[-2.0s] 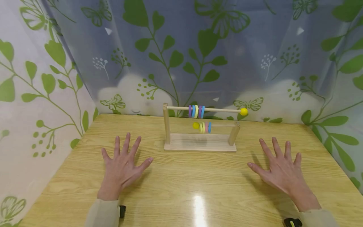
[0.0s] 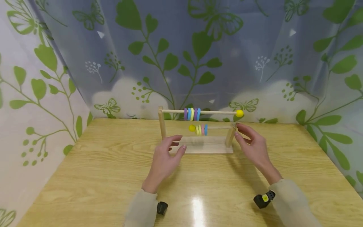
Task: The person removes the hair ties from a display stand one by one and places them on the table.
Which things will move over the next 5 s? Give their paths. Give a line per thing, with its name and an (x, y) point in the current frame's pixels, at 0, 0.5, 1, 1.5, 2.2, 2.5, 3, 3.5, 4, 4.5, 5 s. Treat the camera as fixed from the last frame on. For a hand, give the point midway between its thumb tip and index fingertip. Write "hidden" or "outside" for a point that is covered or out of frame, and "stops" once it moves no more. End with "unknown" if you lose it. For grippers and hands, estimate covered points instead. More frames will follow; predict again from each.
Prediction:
yellow hair tie: (197, 130) (197, 130) (198, 130) (198, 130) (198, 130) (196, 129) (190, 130) (183, 132) (180, 136) (177, 145) (175, 153)
left hand: (184, 140) (195, 136) (197, 134) (198, 133) (198, 133) (196, 132) (191, 132) (185, 135) (181, 139) (178, 149) (175, 155)

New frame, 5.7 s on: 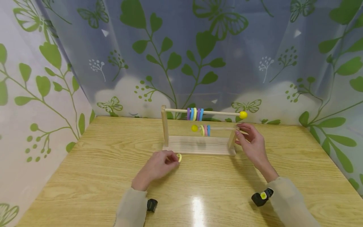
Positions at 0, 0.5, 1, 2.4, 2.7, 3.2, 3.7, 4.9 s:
yellow hair tie: (202, 131) (202, 131) (202, 131) (203, 131) (202, 130) (202, 129) (201, 130) (193, 129)
left hand: (179, 161) (178, 160) (184, 151) (202, 135) (202, 134) (201, 133) (201, 133) (194, 133)

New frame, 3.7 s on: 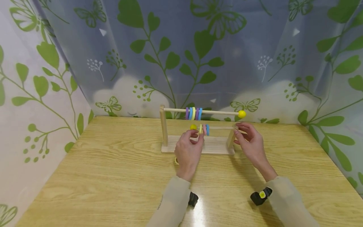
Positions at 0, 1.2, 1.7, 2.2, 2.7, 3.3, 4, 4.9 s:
yellow hair tie: (200, 129) (191, 128) (187, 129) (181, 133) (184, 139) (188, 148) (192, 157) (193, 159)
left hand: (200, 132) (193, 132) (188, 132) (182, 134) (182, 138) (185, 145) (189, 152) (189, 153)

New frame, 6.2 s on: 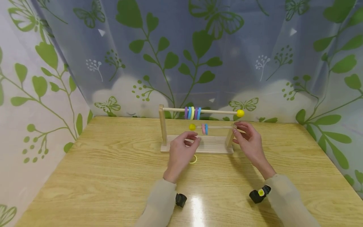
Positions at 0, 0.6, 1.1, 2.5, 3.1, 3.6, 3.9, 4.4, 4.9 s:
pink hair tie: (204, 129) (204, 128) (204, 128) (194, 126) (190, 128) (189, 131) (190, 134) (197, 144) (202, 149)
left hand: (198, 136) (203, 130) (204, 130) (195, 129) (193, 131) (191, 135) (191, 138) (196, 146) (201, 151)

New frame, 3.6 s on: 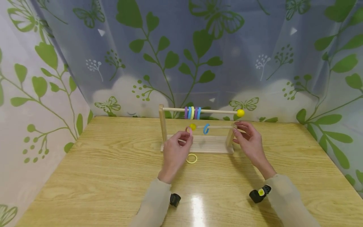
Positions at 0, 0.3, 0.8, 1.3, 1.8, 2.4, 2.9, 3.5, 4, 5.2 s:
pink hair tie: (189, 131) (190, 134) (197, 144) (202, 149) (205, 154) (205, 157) (204, 160) stops
left hand: (191, 134) (191, 138) (196, 146) (201, 151) (204, 155) (204, 159) (203, 155) (201, 136) (203, 130) (204, 130)

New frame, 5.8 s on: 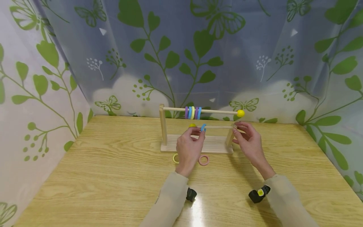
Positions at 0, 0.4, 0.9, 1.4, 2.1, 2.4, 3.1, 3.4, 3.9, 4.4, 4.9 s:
blue hair tie: (203, 127) (201, 128) (198, 127) (195, 127) (190, 126) (187, 128) (191, 141) (197, 145) (211, 153) (216, 156) (217, 158)
left hand: (202, 129) (200, 130) (197, 129) (194, 130) (189, 129) (186, 130) (188, 140) (193, 144) (207, 151) (212, 153) (212, 154)

